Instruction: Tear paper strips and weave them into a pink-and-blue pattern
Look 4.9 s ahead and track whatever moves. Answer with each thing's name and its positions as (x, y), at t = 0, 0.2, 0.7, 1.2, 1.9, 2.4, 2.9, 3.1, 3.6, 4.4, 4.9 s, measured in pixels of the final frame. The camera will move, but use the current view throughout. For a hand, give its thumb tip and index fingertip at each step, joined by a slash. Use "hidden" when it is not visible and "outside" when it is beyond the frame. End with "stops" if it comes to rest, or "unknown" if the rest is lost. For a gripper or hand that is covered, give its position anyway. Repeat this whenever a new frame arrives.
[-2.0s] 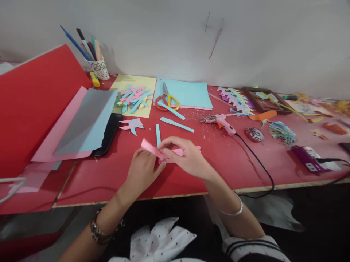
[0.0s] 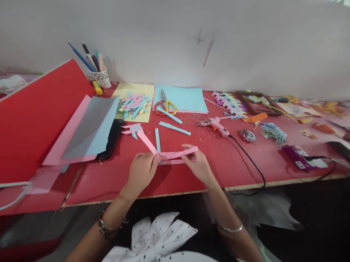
pink paper strips: (173, 156) (173, 156) (165, 156) (165, 156) (164, 157) (169, 156) (169, 156) (168, 155) (157, 155) (166, 154) (167, 154)
folded blue paper strip: (175, 128) (175, 128) (175, 128) (175, 128) (175, 128) (175, 128) (175, 128) (175, 128) (175, 128) (174, 128) (167, 133)
left hand: (156, 154)/(158, 164) (157, 155)/(158, 163) (157, 156)/(156, 163) (157, 154)/(156, 163) (159, 154)/(157, 160) (159, 154)/(157, 159) (158, 154)/(157, 158) (159, 154)/(159, 154) (161, 154)/(156, 162) (159, 152)/(155, 163) (159, 152)/(154, 165)
right hand: (183, 156)/(182, 148) (181, 156)/(177, 153) (166, 155)/(159, 153) (170, 153)/(161, 151) (170, 156)/(161, 151) (184, 153)/(178, 151) (183, 150)/(181, 150) (175, 148)/(172, 146) (156, 147)/(151, 145) (182, 132)/(177, 129) (175, 135)/(173, 133)

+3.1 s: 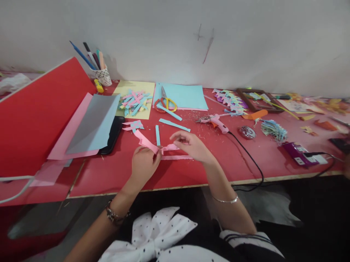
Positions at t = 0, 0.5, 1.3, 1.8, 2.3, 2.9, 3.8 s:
pink paper strips: (167, 150) (157, 150) (166, 149) stops
folded blue paper strip: (175, 125) (175, 125) (174, 124) (167, 129) (171, 148) (169, 152) (168, 158)
left hand: (159, 150)/(160, 150) (161, 149)/(156, 157) (159, 148)/(155, 158) stops
right hand: (175, 143)/(171, 142) (156, 143)/(151, 141) (181, 128)/(177, 126) (175, 131)/(173, 129) (178, 151)/(176, 154) (171, 167)/(165, 165) (172, 159)/(166, 161)

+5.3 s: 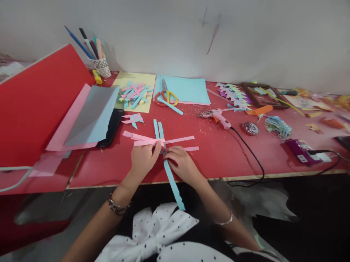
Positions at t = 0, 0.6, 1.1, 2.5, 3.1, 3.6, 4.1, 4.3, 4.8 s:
pink paper strips: (164, 143) (174, 143) (177, 144) (175, 144) (167, 146) (164, 145) (168, 145) stops
folded blue paper strip: (165, 156) (166, 157) (167, 158) (166, 156) (167, 156) (162, 139) (163, 135) stops
left hand: (159, 142)/(155, 153) (158, 149)/(162, 149) (163, 148)/(164, 148) (163, 149)/(162, 135) (156, 141)/(159, 141) stops
right hand: (167, 159)/(163, 161) (168, 161)/(163, 161) (169, 162)/(164, 159) (180, 136)/(185, 143) (176, 159)/(164, 149) (164, 152)/(164, 155) (166, 147)/(168, 144) (166, 156)/(165, 149) (164, 153)/(164, 149)

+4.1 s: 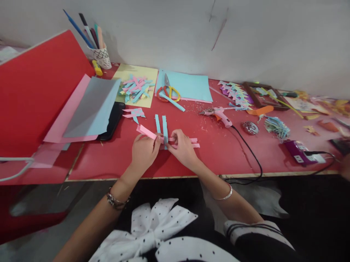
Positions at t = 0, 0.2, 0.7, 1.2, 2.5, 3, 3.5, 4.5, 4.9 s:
pink paper strips: (170, 141) (170, 142) (169, 142) (168, 142) (175, 138) (174, 141) (174, 141) (175, 135) (173, 138)
folded blue paper strip: (165, 131) (165, 131) (164, 129) (161, 128) (164, 129) (164, 129) (166, 127) (164, 120) (163, 121)
folded blue paper strip: (158, 126) (158, 126) (158, 126) (156, 126) (156, 128) (155, 128) (159, 122) (161, 113) (160, 115)
left hand: (158, 137)/(161, 137) (158, 136)/(160, 137) (158, 137)/(161, 136) (159, 137)/(162, 137) (157, 153)/(163, 150) (157, 153)/(161, 151) (161, 143)/(163, 134) (161, 139)/(164, 133) (162, 139)/(164, 137)
right hand: (168, 143)/(170, 140) (167, 152)/(166, 145) (165, 149)/(165, 145) (168, 147)/(163, 144) (170, 142)/(166, 144) (183, 135)/(179, 129) (169, 150)/(165, 137) (168, 136)/(163, 130) (167, 130)/(160, 126)

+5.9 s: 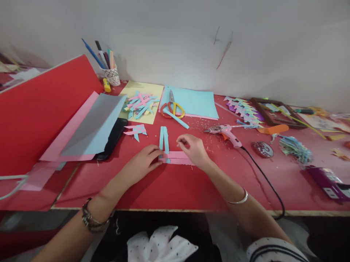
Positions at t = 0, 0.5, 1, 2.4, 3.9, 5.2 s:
left hand: (162, 159)/(164, 156) (164, 159)/(164, 156) (163, 160)/(164, 155) (157, 160)/(161, 158) (157, 161)/(158, 164) (158, 160)/(159, 162)
right hand: (180, 143)/(177, 145) (181, 147)/(176, 149) (170, 160)/(169, 156) (165, 163)/(162, 155) stops

